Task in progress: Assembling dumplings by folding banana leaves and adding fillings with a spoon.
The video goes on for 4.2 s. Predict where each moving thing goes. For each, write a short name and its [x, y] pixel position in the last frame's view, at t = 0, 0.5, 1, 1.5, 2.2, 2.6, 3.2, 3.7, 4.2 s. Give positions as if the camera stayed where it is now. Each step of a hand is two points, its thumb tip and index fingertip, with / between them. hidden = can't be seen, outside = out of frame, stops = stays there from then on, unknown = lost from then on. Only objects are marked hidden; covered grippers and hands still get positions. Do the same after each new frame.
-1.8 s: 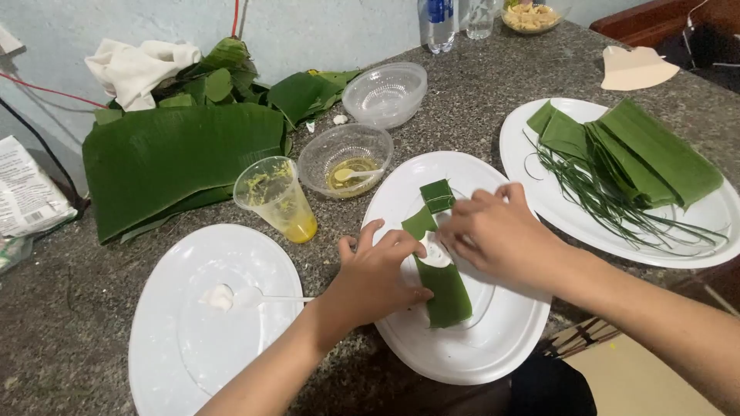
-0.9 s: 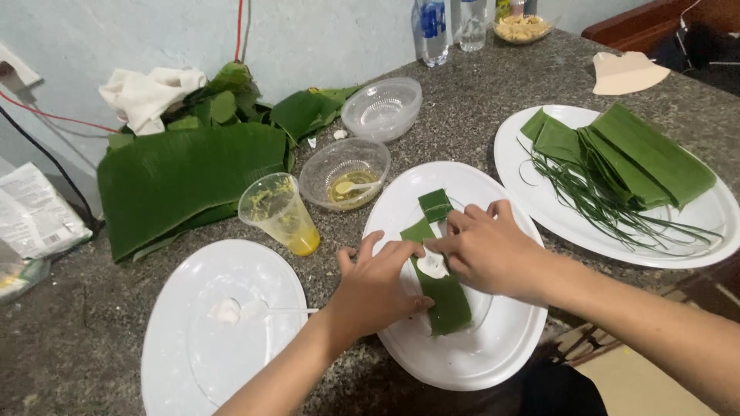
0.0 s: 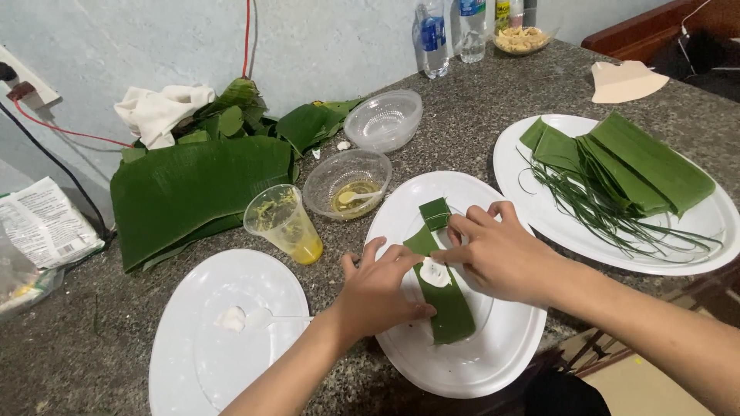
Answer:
white plastic filling spoon: hidden hidden hidden hidden [281, 205] [275, 221] [315, 178] [444, 221] [442, 224]
left hand: [433, 312]/[421, 263] [434, 315]/[426, 261] [436, 317]/[420, 238] [409, 296]/[396, 244] [294, 234]/[258, 184] [292, 239]/[262, 190] [288, 277]/[239, 176] [430, 298]/[418, 253] [398, 290]/[421, 264]
right hand: [459, 260]/[444, 265] [457, 269]/[440, 267] [455, 271]/[431, 265] [462, 254]/[436, 237] [280, 204]/[283, 202] [274, 213]/[284, 217] [330, 134]/[331, 141] [455, 171]/[453, 185] [454, 181]/[453, 190]

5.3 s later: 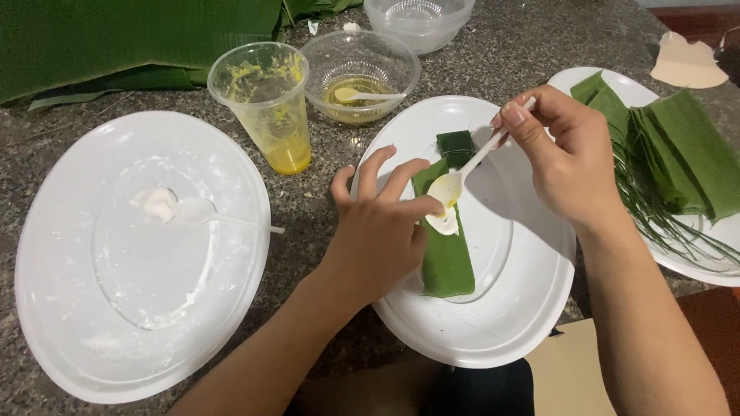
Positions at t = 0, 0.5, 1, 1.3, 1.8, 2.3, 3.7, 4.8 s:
white plastic filling spoon: [472, 163] [481, 165] [485, 164] [484, 164] [487, 159] [482, 162] [489, 156] [492, 164]
left hand: [403, 229]/[437, 228] [405, 224]/[435, 219] [401, 226]/[427, 221] [398, 227]/[422, 223] [408, 234]/[438, 212] [412, 238]/[442, 211] [409, 224]/[437, 201] [417, 241]/[441, 209]
right hand: [507, 107]/[500, 126] [520, 104]/[508, 122] [518, 103]/[504, 124] [516, 102]/[505, 123] [531, 93]/[515, 118] [519, 101]/[504, 123] [543, 94]/[527, 113] [534, 100]/[511, 116]

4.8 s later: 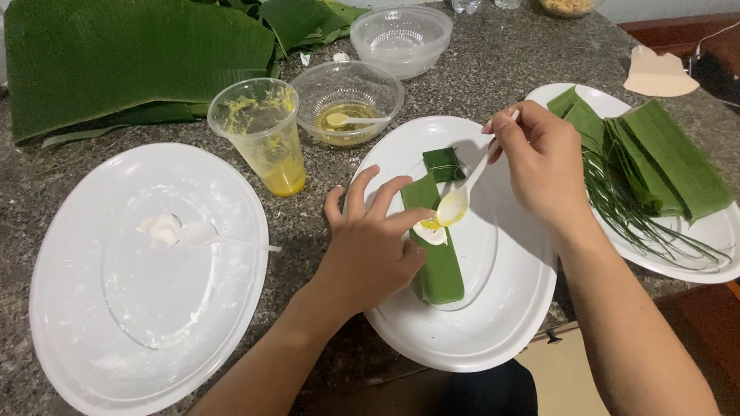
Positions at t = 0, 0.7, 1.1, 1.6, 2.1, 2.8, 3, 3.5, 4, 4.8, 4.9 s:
banana leaf wrapper with white dough: [435, 245] [435, 245] [435, 245] [435, 245] [432, 241] [415, 215] [409, 215] [410, 215] [428, 222] [421, 205] [424, 194]
white plastic filling spoon: [474, 177] [466, 175] [472, 162] [276, 120] [287, 133] stops
left hand: [406, 252]/[429, 221] [402, 243]/[422, 221] [391, 229]/[410, 211] [381, 222]/[394, 205] [428, 268]/[406, 190] [431, 239]/[430, 205] [423, 225]/[425, 194] [417, 206]/[426, 191] [414, 213]/[426, 215] [418, 208]/[415, 204] [428, 216]/[419, 206]
right hand: [506, 117]/[487, 132] [501, 118]/[484, 130] [516, 104]/[502, 115] [272, 73]/[272, 63] [418, 180]/[422, 158] [425, 156]/[420, 136] [427, 193]/[411, 182] [432, 206]/[417, 154] [439, 207]/[436, 190] [440, 213]/[436, 197] [447, 198]/[443, 190]

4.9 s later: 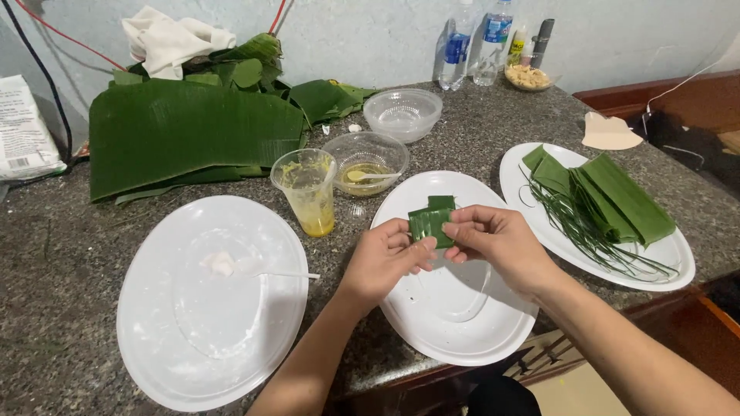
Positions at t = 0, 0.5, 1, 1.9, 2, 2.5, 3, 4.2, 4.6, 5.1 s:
banana leaf wrapper with white dough: [431, 228] [433, 225] [440, 231] [439, 261] [431, 271] [439, 271] [437, 273] [432, 259] [432, 267] [434, 268]
left hand: [436, 243]/[428, 238] [428, 240]/[424, 249] [433, 241]/[426, 261] [432, 257]/[433, 236] [449, 285]/[438, 242] [452, 316]/[437, 241] [436, 302]/[428, 258] [421, 282]/[421, 272] [423, 280]/[422, 266] [427, 282]/[423, 263]
right hand: [449, 230]/[445, 225] [450, 229]/[435, 245] [441, 233]/[437, 255] [455, 248]/[452, 277] [454, 243]/[450, 270] [470, 265]/[455, 237] [439, 261]/[437, 258] [434, 225]/[430, 219] [445, 264]/[436, 263] [446, 240]/[437, 237]

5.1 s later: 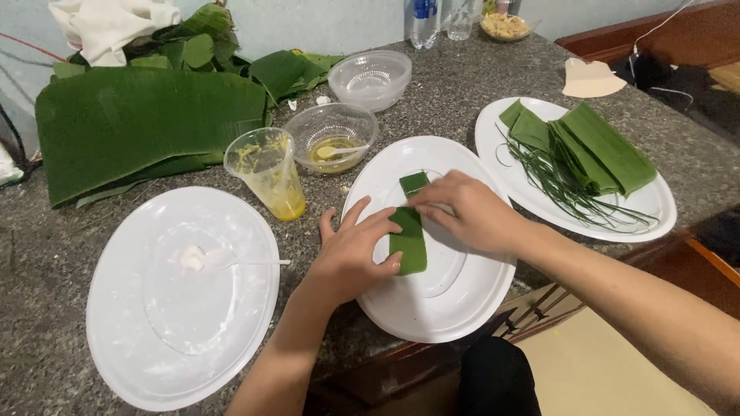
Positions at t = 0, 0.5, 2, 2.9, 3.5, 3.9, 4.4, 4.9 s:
banana leaf wrapper with white dough: [407, 240] [407, 241] [422, 254] [412, 207] [388, 202] [393, 200] stops
left hand: [402, 255]/[399, 235] [398, 246]/[397, 233] [417, 263]/[408, 242] [408, 212]/[409, 218] [387, 212]/[385, 204] [387, 207]/[368, 226] [387, 209]/[380, 219] [389, 209]/[388, 217]
right hand: [418, 210]/[410, 207] [407, 230]/[410, 207] [436, 234]/[425, 231] [425, 215]/[426, 223] [563, 151]/[554, 154] [570, 155]/[574, 159] [547, 139]/[554, 146] [562, 103]/[566, 123]

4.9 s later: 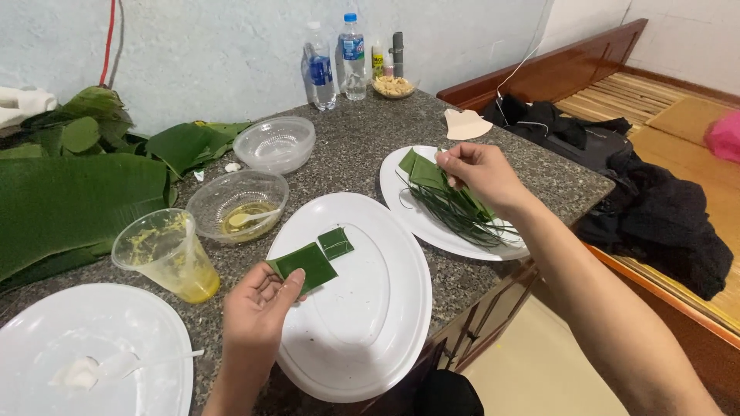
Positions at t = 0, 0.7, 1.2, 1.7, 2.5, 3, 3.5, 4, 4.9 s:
thin green leaf tie: hidden hidden [450, 216] [468, 208] [481, 181] [474, 162] [452, 200] [450, 227] [317, 279]
left hand: [301, 278]/[301, 285] [303, 278]/[302, 282] [303, 278]/[305, 277] [305, 280]/[309, 274] [306, 280]/[309, 277] [305, 280]/[308, 275] [306, 281]/[308, 275] [309, 280]/[310, 275] [280, 274]/[284, 254]
right hand: [438, 156]/[445, 172] [469, 150]/[471, 130] [446, 213]/[444, 217] [450, 181]/[449, 185] [482, 131]/[477, 136] [464, 109]/[466, 114] [458, 177]/[445, 156] [456, 214]/[453, 216] [301, 267]/[294, 265]

